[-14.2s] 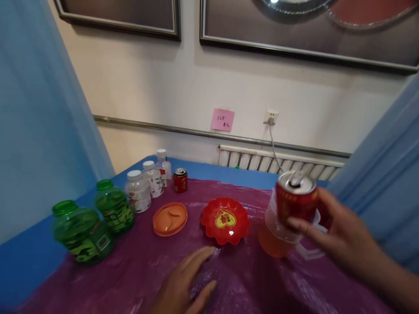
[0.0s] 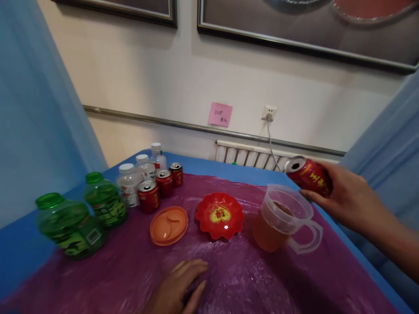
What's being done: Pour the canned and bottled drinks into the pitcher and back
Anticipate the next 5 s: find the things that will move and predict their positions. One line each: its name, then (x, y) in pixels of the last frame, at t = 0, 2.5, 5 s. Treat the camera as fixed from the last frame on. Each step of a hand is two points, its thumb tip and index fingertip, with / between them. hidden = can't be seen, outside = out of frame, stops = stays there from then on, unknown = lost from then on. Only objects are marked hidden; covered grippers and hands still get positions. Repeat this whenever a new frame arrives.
red drink can: (309, 176) (135, 213) (135, 213)
teal drink can: hidden (306, 193) (297, 182)
right hand: (302, 189)/(308, 166) (306, 188)/(309, 187) (310, 183)/(288, 181)

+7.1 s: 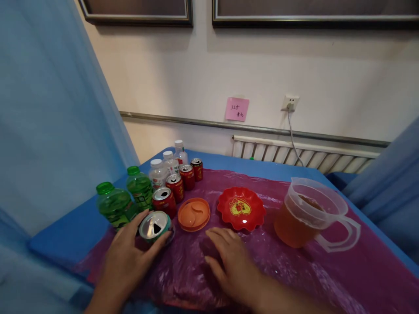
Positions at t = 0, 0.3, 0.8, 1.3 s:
teal drink can: (155, 229) (155, 226) (157, 221) (157, 221)
orange pitcher lid: (194, 214) (194, 214) (196, 216) (271, 238)
left hand: (165, 228)/(149, 211) (164, 224)/(151, 209) (172, 243)/(170, 221) (244, 223)/(244, 203)
right hand: (209, 261)/(205, 236) (203, 237)/(197, 229) (209, 236)/(206, 237) (293, 277)/(284, 259)

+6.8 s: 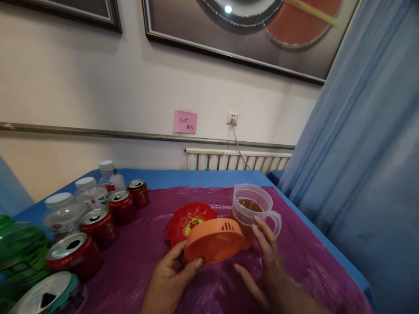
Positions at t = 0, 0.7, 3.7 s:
orange pitcher lid: (214, 242) (237, 248) (253, 196)
left hand: (203, 254)/(201, 243) (214, 271)/(221, 254) unknown
right hand: (244, 264)/(257, 231) (247, 282)/(248, 221) (263, 188)/(261, 186)

